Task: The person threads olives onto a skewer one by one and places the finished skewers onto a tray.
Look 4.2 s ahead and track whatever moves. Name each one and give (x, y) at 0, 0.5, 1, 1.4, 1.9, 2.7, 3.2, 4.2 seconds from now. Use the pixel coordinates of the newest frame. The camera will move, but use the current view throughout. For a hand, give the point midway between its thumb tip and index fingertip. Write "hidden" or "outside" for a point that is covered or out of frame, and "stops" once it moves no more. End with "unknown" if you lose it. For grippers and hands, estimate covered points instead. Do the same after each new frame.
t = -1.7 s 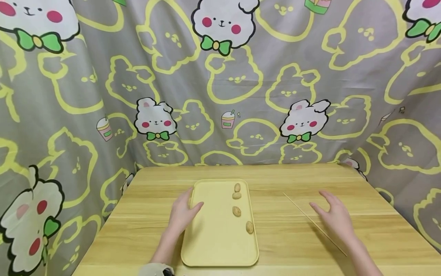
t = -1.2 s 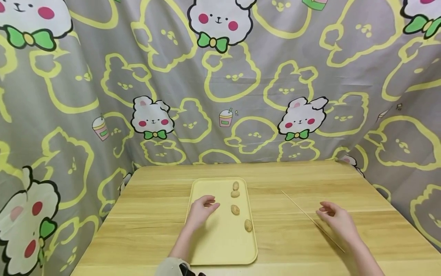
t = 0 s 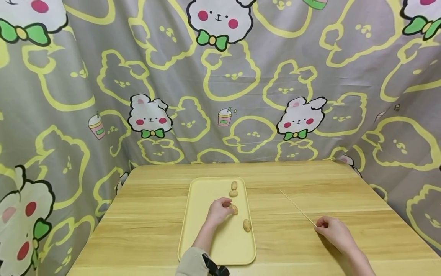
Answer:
thin wooden skewer: (310, 219) (308, 220) (300, 216) (285, 219) (266, 223) (259, 221) (258, 223) (255, 224)
tan olive: (234, 209) (234, 210) (228, 207) (219, 205) (214, 208) (216, 209) (215, 212) (221, 214)
left hand: (234, 207) (235, 212) (229, 209) (221, 205) (215, 208) (218, 211) (217, 213) (221, 217)
right hand: (318, 230) (320, 230) (313, 228) (297, 226) (284, 230) (282, 231) (279, 233) (276, 234)

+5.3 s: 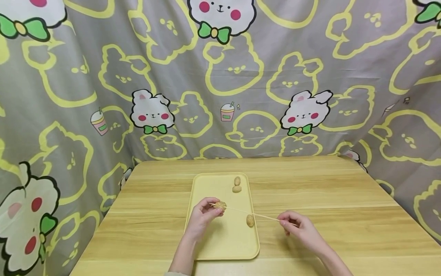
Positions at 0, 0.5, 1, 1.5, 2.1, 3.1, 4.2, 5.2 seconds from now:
thin wooden skewer: (250, 213) (251, 214) (247, 214) (245, 214) (237, 213) (232, 213) (257, 200) (266, 198)
tan olive: (220, 205) (223, 208) (228, 210) (233, 212) (236, 213) (240, 216) (262, 204) (273, 205)
left hand: (221, 208) (222, 211) (228, 214) (233, 216) (237, 217) (241, 219) (243, 212) (254, 224)
right hand: (281, 223) (281, 224) (278, 225) (272, 224) (265, 224) (260, 224) (278, 214) (289, 215)

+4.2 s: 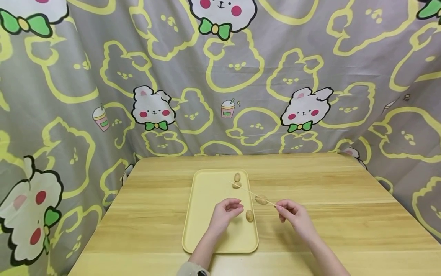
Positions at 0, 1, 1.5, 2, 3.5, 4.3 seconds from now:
thin wooden skewer: (256, 195) (265, 194) (266, 195) (264, 198) (265, 215) (265, 219)
tan olive: (261, 200) (272, 200) (273, 202) (273, 205) (277, 222) (276, 225)
tan olive: (249, 215) (249, 215) (250, 213) (242, 209) (223, 204) (225, 207)
left hand: (242, 207) (253, 219) (255, 216) (244, 212) (223, 206) (227, 210)
right hand: (277, 210) (288, 211) (289, 212) (290, 215) (296, 229) (295, 231)

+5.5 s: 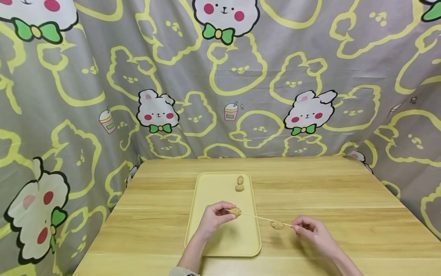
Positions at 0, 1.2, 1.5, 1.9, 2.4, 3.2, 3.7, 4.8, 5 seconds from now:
thin wooden skewer: (265, 219) (259, 217) (259, 218) (255, 217) (252, 218) (251, 217) (254, 213) (268, 197) (269, 197)
tan olive: (277, 225) (271, 222) (270, 222) (267, 221) (264, 222) (262, 222) (262, 218) (284, 209) (285, 209)
tan olive: (235, 212) (242, 214) (244, 215) (246, 216) (248, 217) (250, 217) (249, 213) (272, 201) (274, 201)
left hand: (236, 214) (243, 217) (245, 218) (248, 218) (248, 220) (250, 219) (249, 213) (233, 181) (233, 182)
right hand: (296, 229) (290, 227) (288, 227) (285, 226) (282, 226) (278, 226) (279, 224) (300, 218) (301, 218)

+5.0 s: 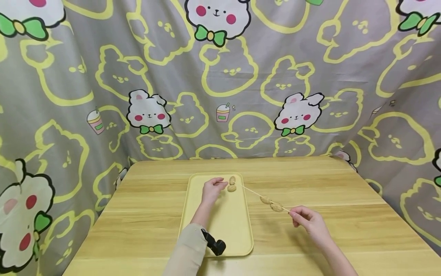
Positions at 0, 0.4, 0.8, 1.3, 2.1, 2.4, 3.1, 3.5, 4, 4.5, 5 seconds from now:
thin wooden skewer: (260, 196) (261, 196) (263, 196) (266, 198) (263, 200) (262, 201) (260, 204) (258, 207) (255, 209) (252, 210) (250, 210)
tan olive: (276, 207) (277, 207) (278, 207) (281, 209) (278, 211) (277, 212) (275, 214) (273, 217) (270, 219) (267, 219) (265, 218)
tan olive: (265, 200) (266, 200) (267, 200) (270, 202) (267, 204) (266, 206) (265, 208) (263, 210) (260, 213) (257, 213) (254, 213)
tan olive: (232, 188) (232, 188) (232, 188) (233, 188) (227, 187) (227, 186) (227, 191) (226, 195) (226, 199) stops
left hand: (226, 182) (227, 184) (232, 187) (233, 190) (229, 188) (229, 188) (231, 192) (227, 195) (226, 200) stops
right hand: (292, 215) (293, 216) (294, 217) (297, 218) (294, 220) (292, 220) (290, 222) (288, 224) (286, 226) (282, 225) (279, 224)

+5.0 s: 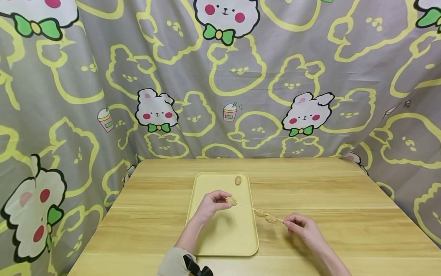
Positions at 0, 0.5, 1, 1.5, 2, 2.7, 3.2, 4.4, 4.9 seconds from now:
thin wooden skewer: (256, 210) (255, 209) (254, 208) (251, 210) (255, 213) (267, 198) (271, 196) (275, 195) (276, 197)
tan olive: (271, 219) (270, 217) (269, 216) (266, 218) (267, 220) (281, 208) (286, 207) (292, 208) (290, 209)
tan olive: (260, 213) (259, 211) (258, 211) (255, 212) (256, 214) (271, 201) (275, 199) (280, 200) (280, 201)
tan olive: (232, 201) (234, 202) (240, 205) (242, 208) (244, 209) (259, 194) (264, 192) (268, 192) (268, 194)
left hand: (231, 202) (234, 204) (239, 207) (241, 211) (244, 211) (235, 185) (236, 179) (240, 180) (239, 183)
right hand: (286, 226) (285, 223) (285, 222) (282, 224) (283, 226) (297, 217) (301, 217) (307, 218) (306, 220)

